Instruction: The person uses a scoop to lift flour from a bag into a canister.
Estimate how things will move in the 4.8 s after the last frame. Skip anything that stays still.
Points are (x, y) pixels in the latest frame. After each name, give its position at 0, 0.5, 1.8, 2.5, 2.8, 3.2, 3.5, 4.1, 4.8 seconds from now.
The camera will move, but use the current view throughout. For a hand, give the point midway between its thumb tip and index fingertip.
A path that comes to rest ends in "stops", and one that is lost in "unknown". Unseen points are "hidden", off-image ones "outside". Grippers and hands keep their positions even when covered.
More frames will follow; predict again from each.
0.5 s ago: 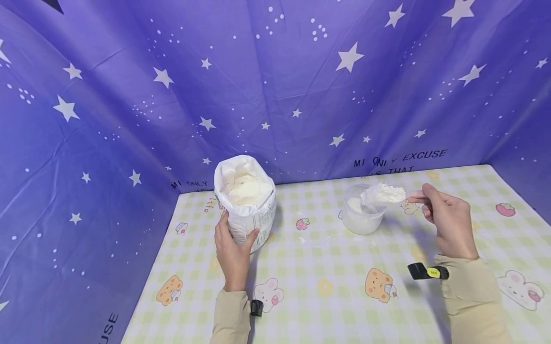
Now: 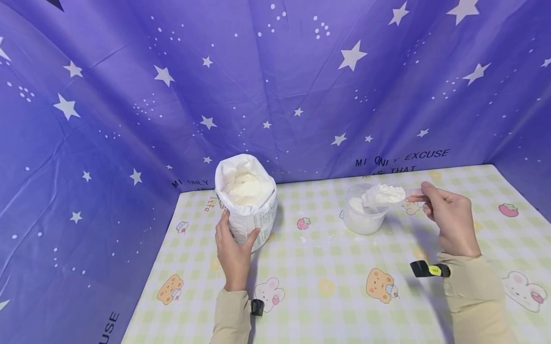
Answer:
translucent plastic scoop: (389, 195) (388, 195) (387, 193) (385, 193) (384, 191) (381, 193) (381, 193) (387, 187) (380, 178)
right hand: (424, 190) (421, 188) (414, 180) (410, 178) (409, 177) (407, 178) (407, 178) (411, 175) (407, 165)

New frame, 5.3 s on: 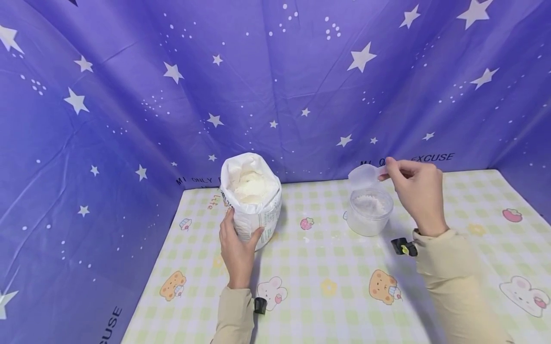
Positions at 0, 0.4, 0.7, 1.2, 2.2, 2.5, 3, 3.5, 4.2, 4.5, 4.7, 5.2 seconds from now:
translucent plastic scoop: (367, 176) (351, 175) (337, 174) (315, 174) (276, 182) (271, 184) (265, 187) (260, 187) (254, 188) (253, 188) (254, 188) (249, 190)
right hand: (392, 166) (375, 166) (359, 166) (337, 167) (295, 177) (289, 180) (283, 185) (276, 186) (269, 189) (268, 188) (268, 189) (263, 192)

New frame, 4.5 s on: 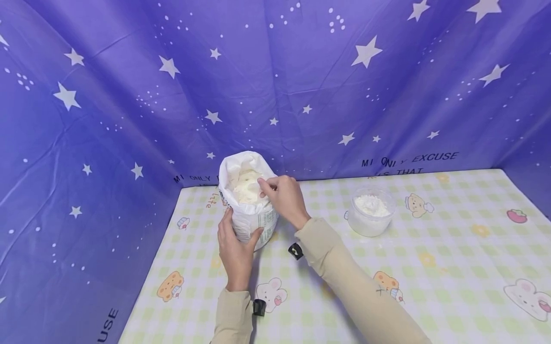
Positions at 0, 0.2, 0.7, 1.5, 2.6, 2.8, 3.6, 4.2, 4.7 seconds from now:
translucent plastic scoop: (252, 188) (253, 188) (248, 190) (254, 190) (255, 191) (256, 191) (258, 189) (265, 185) (265, 186)
right hand: (267, 188) (268, 189) (262, 192) (269, 189) (281, 183) (284, 182) (290, 180) (297, 180) (296, 180)

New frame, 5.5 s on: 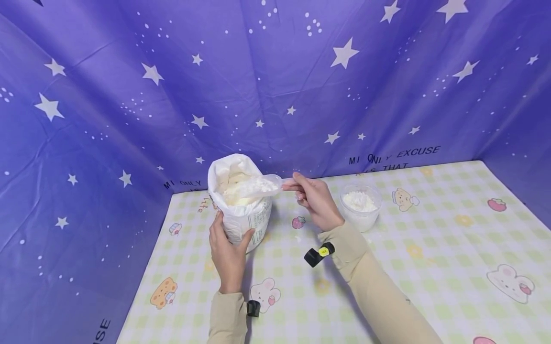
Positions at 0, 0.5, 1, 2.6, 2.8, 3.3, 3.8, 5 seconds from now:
translucent plastic scoop: (265, 185) (276, 184) (285, 183) (319, 183) (325, 182) (339, 180) (354, 180) (378, 184)
right hand: (296, 179) (307, 179) (316, 178) (354, 180) (360, 180) (376, 180) (395, 181) (420, 183)

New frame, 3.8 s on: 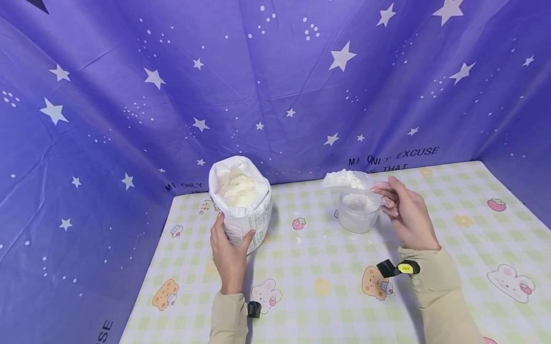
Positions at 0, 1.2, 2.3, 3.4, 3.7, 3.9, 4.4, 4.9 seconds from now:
translucent plastic scoop: (353, 181) (377, 184) (385, 193) (380, 193) stops
right hand: (393, 182) (418, 183) (422, 186) (412, 177) (409, 174) (408, 172) stops

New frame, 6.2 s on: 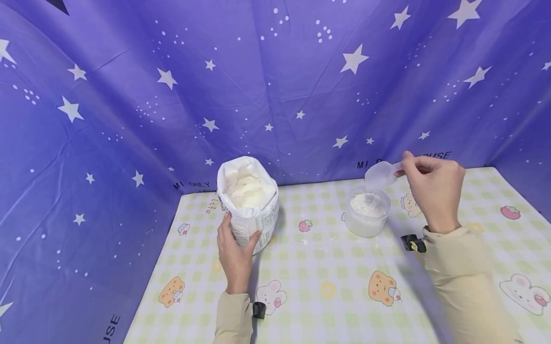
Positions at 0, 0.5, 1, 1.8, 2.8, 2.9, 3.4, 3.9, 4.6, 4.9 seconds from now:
translucent plastic scoop: (383, 174) (360, 164) (325, 163) (286, 170) (267, 179) (265, 181) (261, 185) (255, 187) (249, 189) (247, 190)
right hand: (411, 159) (384, 148) (345, 152) (302, 164) (282, 173) (282, 175) (276, 179) (268, 183) (262, 185) (262, 190)

